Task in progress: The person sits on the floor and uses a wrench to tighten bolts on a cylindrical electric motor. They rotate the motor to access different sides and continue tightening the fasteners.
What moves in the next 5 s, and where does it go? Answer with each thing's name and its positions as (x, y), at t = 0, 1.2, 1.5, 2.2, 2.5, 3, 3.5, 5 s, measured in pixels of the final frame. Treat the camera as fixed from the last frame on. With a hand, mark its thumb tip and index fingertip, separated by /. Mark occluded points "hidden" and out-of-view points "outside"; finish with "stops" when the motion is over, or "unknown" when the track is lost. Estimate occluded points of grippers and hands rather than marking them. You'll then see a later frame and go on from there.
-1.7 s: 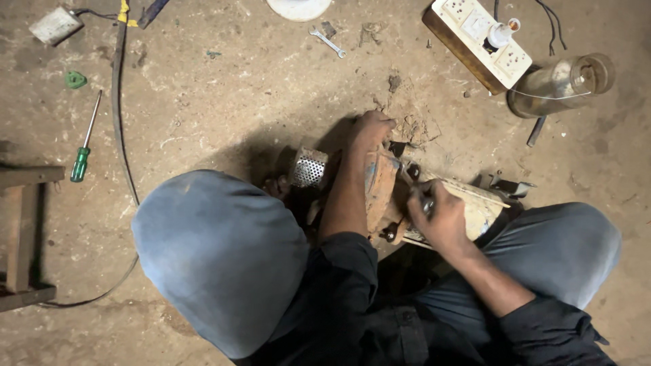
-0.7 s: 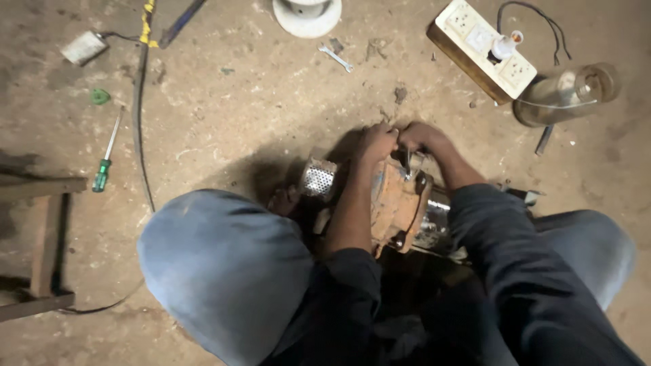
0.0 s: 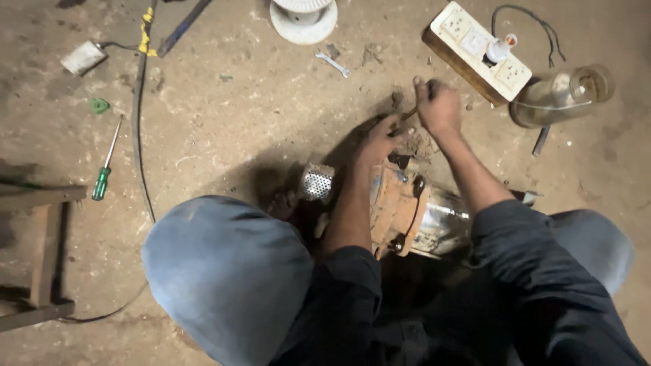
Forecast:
large silver open-ended wrench: (417, 105) (433, 188) (431, 189) (432, 109) (457, 131) (436, 181) (441, 178) (442, 167)
left hand: (410, 132)/(400, 117) (387, 112)/(387, 118) (388, 116)/(390, 122) (385, 113)/(385, 123) (392, 115)/(392, 125) (390, 116)/(389, 126) (391, 117)/(388, 127) (385, 114)/(387, 119)
right hand: (418, 79)/(427, 95) (436, 192)/(438, 184) (434, 194)/(437, 184) (437, 87)/(443, 94) (459, 125)/(463, 127) (440, 175)/(445, 172) (446, 169)/(454, 175) (460, 155)/(453, 157)

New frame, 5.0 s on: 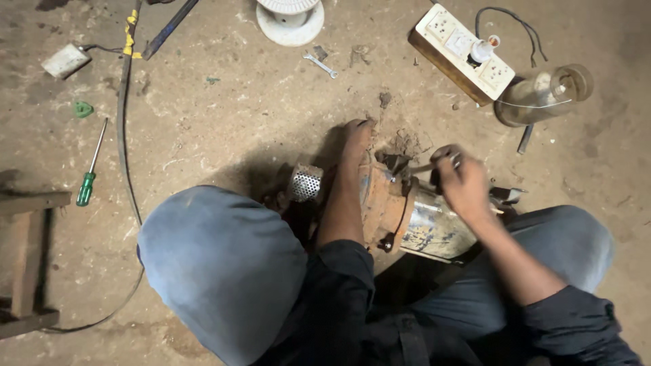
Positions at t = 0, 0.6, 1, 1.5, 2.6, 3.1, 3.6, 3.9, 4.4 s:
large silver open-ended wrench: (427, 168) (416, 177) (409, 155) (388, 152) (377, 139) (500, 125) (512, 171) (438, 187) (432, 195)
left hand: (373, 120)/(376, 126) (374, 122)/(375, 128) (375, 124)/(375, 133) (368, 126)/(368, 135) (360, 129)/(360, 131) (362, 126)/(362, 130) (361, 123)/(362, 126) (363, 123)/(363, 127) (366, 125)/(367, 130)
right hand: (443, 156)/(437, 158) (426, 168)/(423, 168) (412, 140)/(413, 144) (389, 123)/(389, 133) (379, 138)/(373, 128) (494, 118)/(470, 130) (505, 164)/(504, 160) (436, 184)/(430, 189) (425, 192)/(421, 193)

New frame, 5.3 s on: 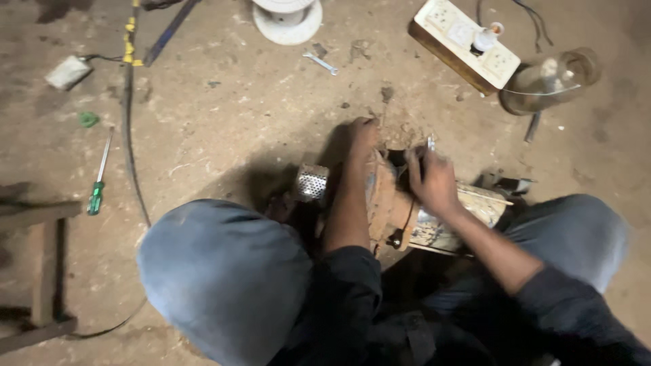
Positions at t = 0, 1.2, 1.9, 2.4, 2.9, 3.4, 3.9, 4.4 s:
large silver open-ended wrench: (420, 160) (419, 184) (418, 93) (424, 173) (427, 183) (426, 175) (426, 149) (423, 168)
left hand: (373, 117)/(373, 124) (378, 128)/(379, 128) (376, 134)/(375, 137) (380, 131)/(379, 136) stops
right hand: (411, 158)/(415, 156) (414, 181)/(423, 175) (415, 81)/(422, 91) (428, 168)/(434, 175) (431, 183)/(434, 181) (429, 173)/(438, 171) (428, 136)/(433, 140) (429, 159)/(434, 161)

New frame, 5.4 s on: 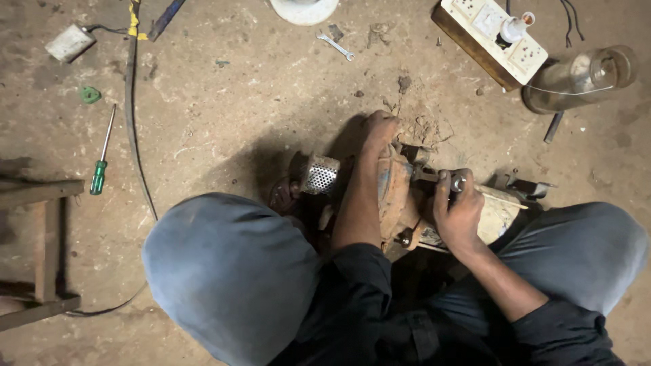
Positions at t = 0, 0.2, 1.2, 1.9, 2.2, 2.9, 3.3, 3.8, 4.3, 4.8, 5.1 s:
large silver open-ended wrench: (437, 179) (430, 149) (418, 121) (438, 173) (422, 157) (440, 114) (429, 195) (413, 210) (420, 145) (401, 140) (435, 96)
left hand: (397, 120)/(393, 120) (395, 122)/(389, 123) (401, 133)/(404, 135) (393, 120)/(390, 124) (391, 127)/(390, 129) (383, 125)/(384, 126) (382, 127)/(382, 127) (388, 126)/(386, 125) (383, 130)/(381, 131) (378, 125)/(375, 124) (382, 127)/(377, 124)
right hand: (443, 175)/(449, 179) (432, 132)/(446, 130) (424, 88)/(431, 94) (446, 153)/(451, 161) (435, 111)/(440, 120) (445, 103)/(452, 103) (436, 197)/(437, 190) (407, 227)/(409, 214) (439, 103)/(444, 94) (393, 132)/(387, 129) (441, 80)/(447, 81)

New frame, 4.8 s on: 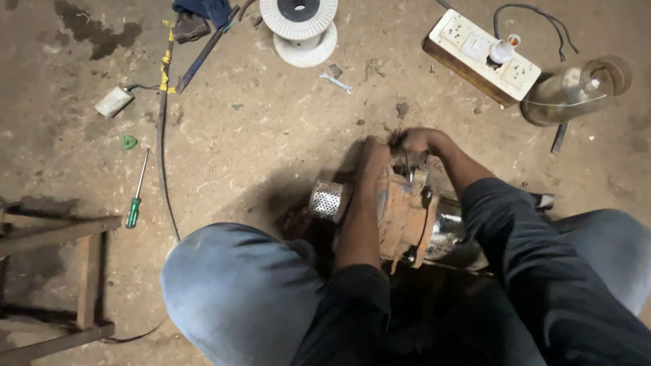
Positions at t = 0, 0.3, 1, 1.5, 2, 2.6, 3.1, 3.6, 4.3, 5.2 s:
large silver open-ended wrench: (407, 160) (426, 116) (430, 214) (434, 214) (414, 230) (416, 220) (407, 172) (395, 160) (441, 211) (422, 173)
right hand: (397, 153)/(393, 150) (429, 101)/(436, 101) (438, 221)/(444, 215) (444, 219)/(452, 215) (411, 249)/(420, 231) (415, 223)/(420, 215) (392, 164)/(391, 161) (382, 139)/(390, 138) (453, 222)/(455, 215) (423, 156)/(426, 160)

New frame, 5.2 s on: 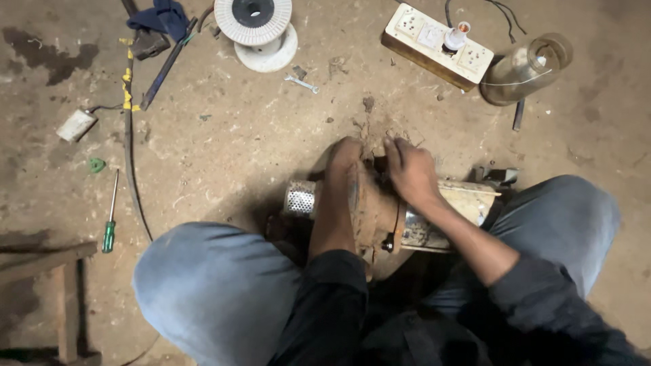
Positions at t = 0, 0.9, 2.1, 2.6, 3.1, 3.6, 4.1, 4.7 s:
large silver open-ended wrench: (389, 166) (371, 146) (401, 172) (397, 165) (385, 156) (379, 159) (377, 161) (374, 142)
left hand: (360, 155)/(358, 156) (360, 158)/(357, 159) (362, 154)/(360, 153) (365, 157)/(363, 155) (369, 160)/(366, 159) (369, 163)/(366, 163) (364, 168)/(362, 168) (355, 150)/(348, 144)
right hand: (387, 150)/(392, 153) (367, 122)/(369, 132) (424, 122)/(417, 153) (418, 107)/(423, 137) (385, 107)/(392, 130) (380, 128)/(376, 119) (374, 117)/(371, 110) (364, 101)/(367, 95)

